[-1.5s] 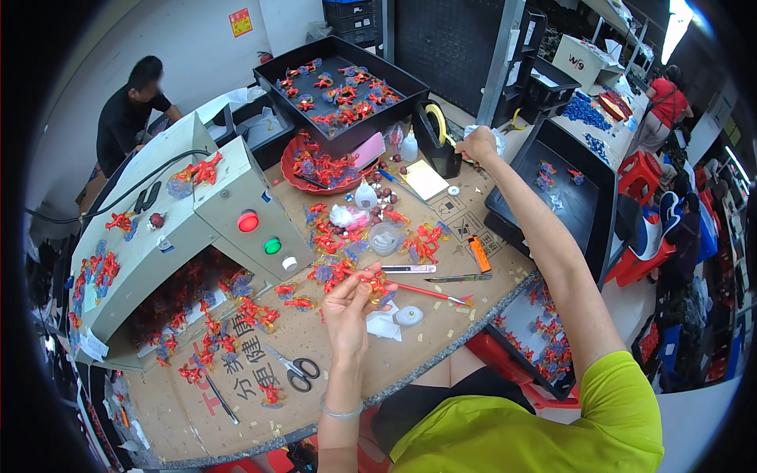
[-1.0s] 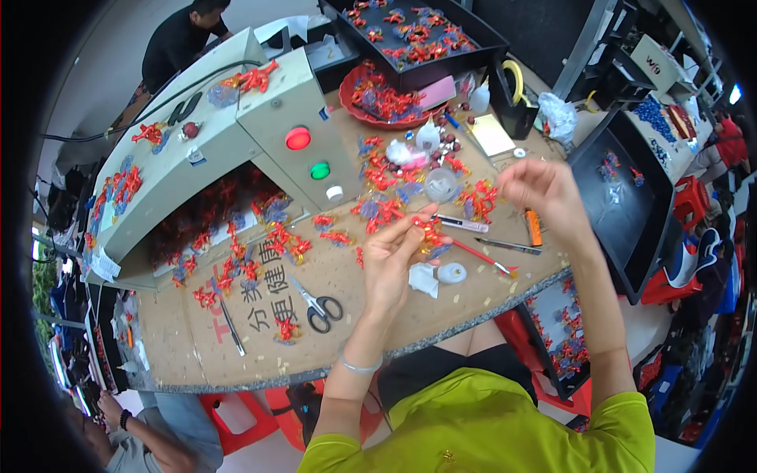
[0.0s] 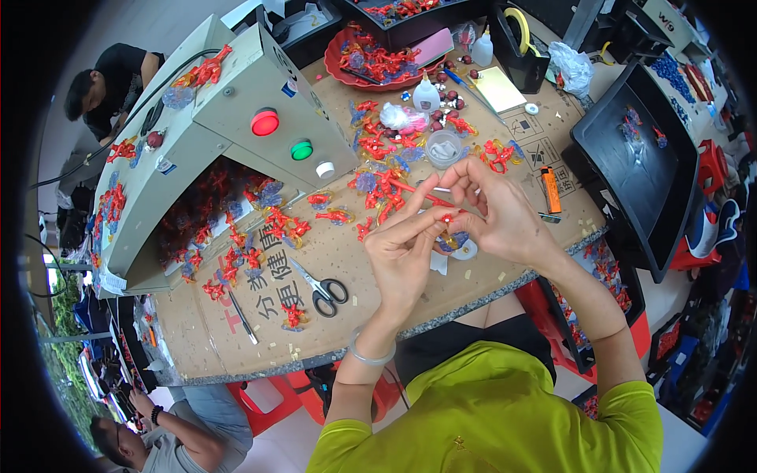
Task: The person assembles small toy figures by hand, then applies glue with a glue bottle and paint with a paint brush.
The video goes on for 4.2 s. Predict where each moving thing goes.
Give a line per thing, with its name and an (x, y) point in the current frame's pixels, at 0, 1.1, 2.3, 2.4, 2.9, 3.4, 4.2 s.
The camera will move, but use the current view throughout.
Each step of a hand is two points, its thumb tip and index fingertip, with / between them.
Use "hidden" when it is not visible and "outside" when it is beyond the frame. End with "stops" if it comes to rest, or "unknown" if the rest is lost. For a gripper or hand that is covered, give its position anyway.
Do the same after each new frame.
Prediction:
red toy figure with blue base: hidden hidden hidden (632, 311) (472, 345) (464, 340) (509, 333)
red paint brush: (412, 189) (412, 189) (412, 189) (412, 189) (412, 189) (503, 223) (611, 365)
left hand: (440, 220)/(447, 203) (383, 190)/(366, 157) (529, 336)/(522, 305) (533, 348)/(531, 310) (483, 355)/(481, 324) (476, 360)/(463, 319) (518, 350)/(512, 316)
right hand: (449, 222)/(447, 187) outside (636, 291)/(636, 289) (635, 315)/(635, 312) (539, 251)/(538, 237) (546, 222)/(542, 208) (556, 340)/(561, 341)

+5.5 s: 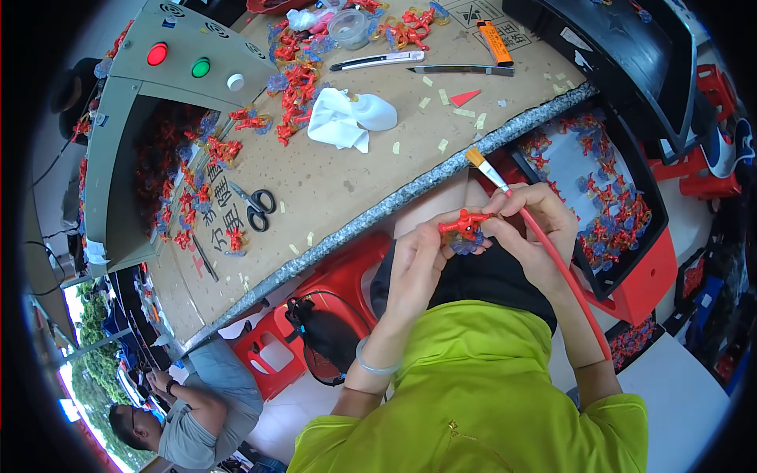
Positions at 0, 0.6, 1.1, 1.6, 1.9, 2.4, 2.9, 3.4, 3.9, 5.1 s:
red toy figure with blue base: (466, 229) (472, 234) (474, 237) (376, 225) (365, 221) (388, 207) (404, 204) (407, 210) (410, 213) (382, 237)
red paint brush: (549, 248) (551, 246) (553, 236) (397, 48) (406, 65) stops
white glue bottle: (376, 112) (376, 112) (376, 112) (376, 112) (373, 112) (487, 208) (497, 225) (495, 232) (495, 241) (388, 110)
left hand: (433, 221)/(471, 207) (437, 232)/(475, 214) (445, 247)/(471, 213) (360, 249)/(362, 198) (345, 242)/(348, 200) (371, 235)/(381, 188) (398, 240)/(396, 191) (396, 242)/(399, 199) (396, 249)/(406, 204) (342, 244)/(374, 222)
right hand: (492, 222)/(504, 207) (494, 220)/(505, 207) (495, 218)/(506, 205) (456, 93)/(465, 82) (383, 133)/(367, 93) (474, 232)/(477, 191) (477, 244)/(487, 205) (472, 254)/(484, 211) (473, 260)/(488, 219) (397, 128)/(390, 96)

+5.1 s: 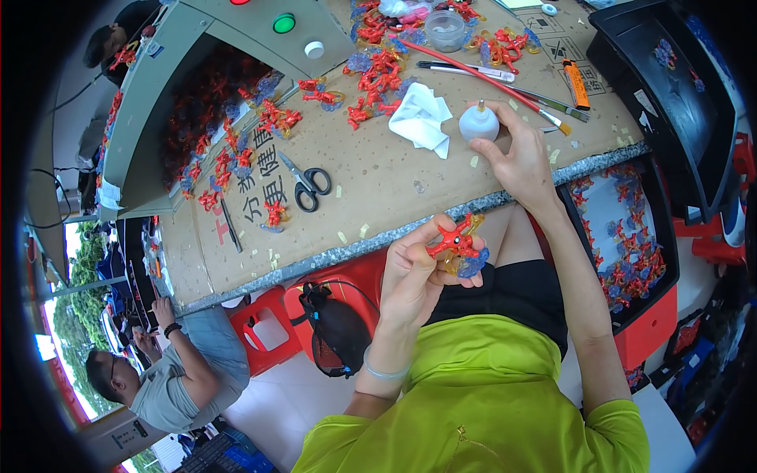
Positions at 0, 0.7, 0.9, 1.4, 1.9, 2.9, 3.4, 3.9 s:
red toy figure with blue base: (459, 246) (467, 253) (479, 263) (477, 266) (474, 247) (485, 265) (486, 342) (494, 271)
left hand: (423, 245)/(448, 228) (428, 251)/(462, 234) (445, 237)/(477, 228) (450, 222)/(463, 220) (479, 253)/(472, 241) (494, 272)/(486, 258) (513, 379)/(480, 322) (503, 278)/(498, 266)
right hand: (479, 141)/(480, 108) (537, 162)/(543, 129) (507, 238)/(497, 218) (484, 243)/(475, 231) (510, 244)/(499, 230) (524, 278)/(518, 261) (532, 361)/(533, 336) (530, 282)/(524, 268)

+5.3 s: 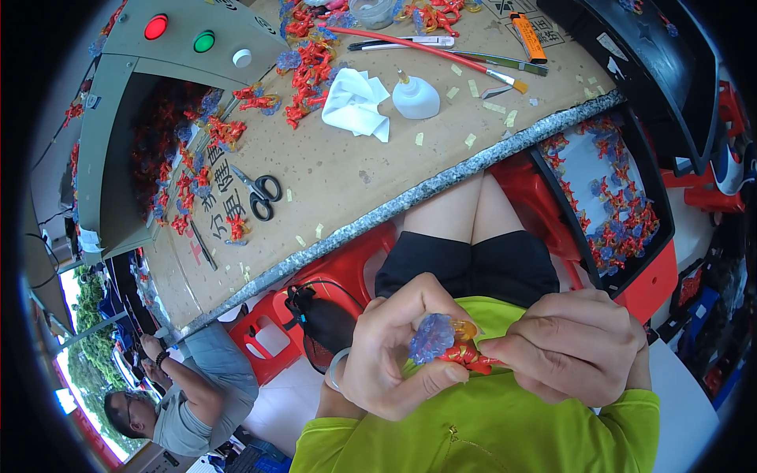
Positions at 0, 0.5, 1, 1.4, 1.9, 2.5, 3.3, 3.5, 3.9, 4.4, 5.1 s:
red toy figure with blue base: (451, 343) (456, 260) (458, 325) (459, 326) (462, 260) (460, 258) (469, 234) (462, 236) (453, 242) (458, 229) (477, 246)
left hand: (472, 373)/(458, 326) (468, 269)/(461, 258) (473, 350)/(462, 310) (482, 354)/(466, 314) (476, 271)/(469, 258) (474, 269)/(468, 255) (447, 241)/(465, 193) (453, 238)/(446, 199) (455, 234)/(451, 226) (465, 247)/(463, 223) (485, 258)/(489, 240)
right hand: (509, 361)/(502, 341) (504, 271)/(492, 256) (515, 327)/(508, 315) (513, 333)/(507, 317) (512, 268)/(501, 256) (509, 269)/(500, 255) (513, 235)/(504, 221) (508, 234)/(500, 221) (500, 245)/(492, 229) (502, 232)/(501, 204) (511, 221)/(511, 219)

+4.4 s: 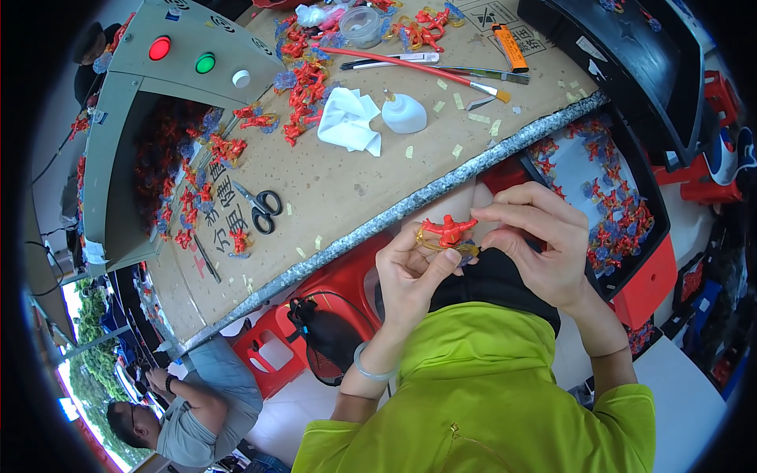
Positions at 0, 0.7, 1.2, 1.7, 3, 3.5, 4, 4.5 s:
red toy figure with blue base: (447, 234) (467, 249) (470, 224) (657, 68) (664, 75) stops
red toy figure with blue base: hidden hidden hidden hidden (461, 185) (426, 180) (453, 179) (473, 195)
red paint brush: (419, 66) (419, 66) (419, 66) (419, 66) (419, 66) (396, 53) (609, 136) (616, 96)
left hand: (455, 251)/(452, 228) (474, 260)/(478, 243) (460, 247)/(450, 210) (469, 249)/(467, 220) (453, 206)/(459, 172) (423, 201)/(427, 161) (460, 204)/(445, 161) (469, 217)/(471, 181)
right hand: (488, 235)/(484, 207) (498, 225)/(497, 222) (502, 210)/(503, 203) (683, 79)/(685, 73) (527, 116)/(525, 110) (471, 80)/(465, 61) (526, 163)/(532, 143) (529, 155)/(539, 132)

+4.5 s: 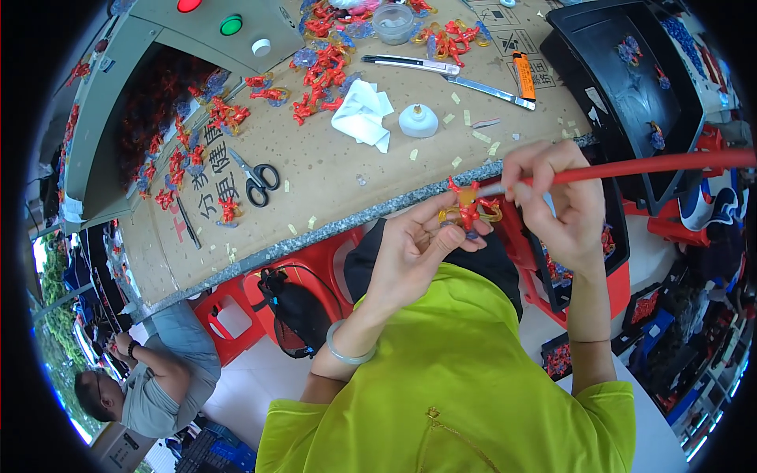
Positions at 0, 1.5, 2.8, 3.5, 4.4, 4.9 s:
red toy figure with blue base: (470, 207) (489, 205) (491, 202) (487, 202) (534, 212) (564, 235)
red paint brush: (609, 170) (568, 208) (572, 211) (624, 232) (571, 281) (581, 233)
left hand: (465, 227)/(468, 193) (501, 247)/(471, 176) (486, 221)/(490, 191) (489, 237)/(481, 201) (528, 234)/(531, 214) (567, 237)/(566, 225)
right hand: (527, 190)/(541, 177) (513, 187)/(510, 168) (521, 202)/(514, 175) (582, 223)/(568, 213) (601, 264)/(603, 257) (579, 226)/(590, 231)

